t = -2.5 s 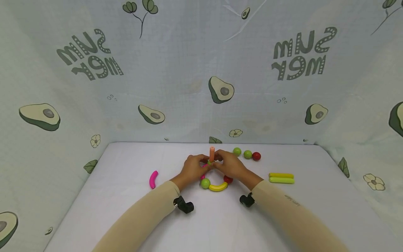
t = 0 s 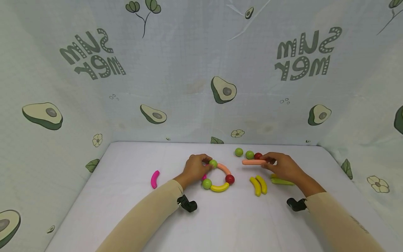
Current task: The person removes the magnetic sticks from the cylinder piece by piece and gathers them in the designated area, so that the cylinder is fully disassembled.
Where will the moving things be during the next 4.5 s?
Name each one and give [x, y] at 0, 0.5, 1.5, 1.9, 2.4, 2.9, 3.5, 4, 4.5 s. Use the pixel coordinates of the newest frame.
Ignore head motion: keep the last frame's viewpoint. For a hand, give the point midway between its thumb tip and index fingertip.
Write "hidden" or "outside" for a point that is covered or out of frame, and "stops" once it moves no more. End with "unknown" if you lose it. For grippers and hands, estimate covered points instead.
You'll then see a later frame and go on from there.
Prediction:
straight peach magnetic stick: [254, 162] [267, 165] [282, 171] stops
curved pink magnetic stick: [204, 177] [204, 177] [204, 177] [204, 177] [204, 177] [205, 173] [205, 174] [203, 176] [195, 174]
left hand: [220, 164] [220, 165] [220, 164] [218, 163] [213, 173] [215, 179] [214, 181] [213, 183] [204, 177]
right hand: [269, 165] [282, 168] [299, 173] [291, 167] [254, 169] [222, 174] [217, 175] stops

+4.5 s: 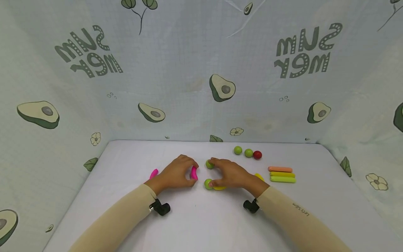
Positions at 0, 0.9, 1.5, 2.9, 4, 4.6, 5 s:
curved pink magnetic stick: [193, 173] [167, 171] [154, 171] [148, 177] stops
green magnetic ball: [208, 184] [208, 184] [208, 184] [202, 184] [198, 184] [196, 184] [193, 181]
curved yellow magnetic stick: [220, 188] [220, 188] [219, 189] [213, 191] [208, 192] stops
left hand: [203, 176] [175, 174] [163, 175] [158, 177] [207, 187] [206, 188] [202, 183]
right hand: [216, 174] [216, 174] [216, 174] [216, 176] [223, 193] stops

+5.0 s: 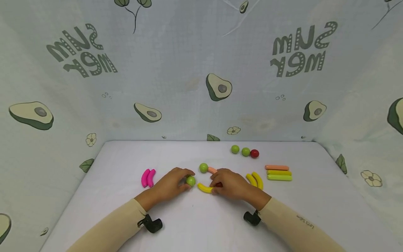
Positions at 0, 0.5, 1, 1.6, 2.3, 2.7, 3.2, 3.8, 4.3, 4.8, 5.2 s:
green magnetic ball: [190, 181] [182, 174] [173, 164] [161, 155] [154, 149] stops
curved yellow magnetic stick: [205, 189] [206, 189] [206, 189] [206, 189] [207, 189] [207, 189] [207, 189] [207, 189] [202, 187] [199, 182] [201, 181]
red magnetic ball: [219, 185] [219, 185] [219, 185] [219, 185] [219, 185] [219, 184] [219, 185] [219, 185] [216, 186] [210, 186] [211, 186]
green magnetic ball: [203, 168] [204, 168] [204, 168] [203, 168] [204, 168] [204, 168] [204, 168] [204, 168] [206, 166] [211, 165] [211, 165]
left hand: [199, 183] [190, 176] [181, 165] [167, 156] [161, 149] [160, 147] [160, 147] [174, 148] [198, 176] [207, 185] [211, 187]

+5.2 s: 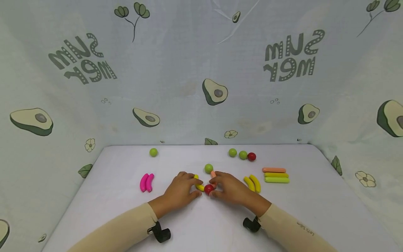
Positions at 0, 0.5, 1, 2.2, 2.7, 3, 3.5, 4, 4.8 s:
curved yellow magnetic stick: [199, 185] [197, 185] [189, 185] [153, 177] [143, 177] [138, 178] [137, 183] stops
left hand: [209, 190] [208, 191] [200, 187] [163, 180] [153, 181] [147, 182] [146, 187] [152, 178] [207, 194]

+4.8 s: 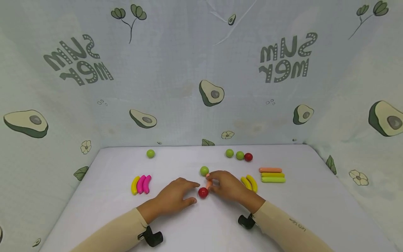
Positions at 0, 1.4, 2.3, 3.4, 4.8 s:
red magnetic ball: [203, 193] [197, 192] [168, 165] [145, 153] [141, 154]
left hand: [205, 195] [204, 195] [176, 167] [152, 154] [152, 149]

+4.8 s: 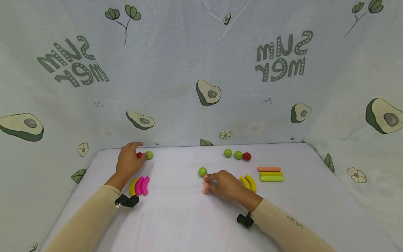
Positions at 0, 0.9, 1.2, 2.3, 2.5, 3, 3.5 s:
green magnetic ball: [202, 172] [202, 171] [203, 172] [195, 172] [190, 171] [171, 161] [150, 152]
left hand: [150, 150] [204, 168] [211, 167] [204, 173] [199, 172] [179, 162] [157, 153]

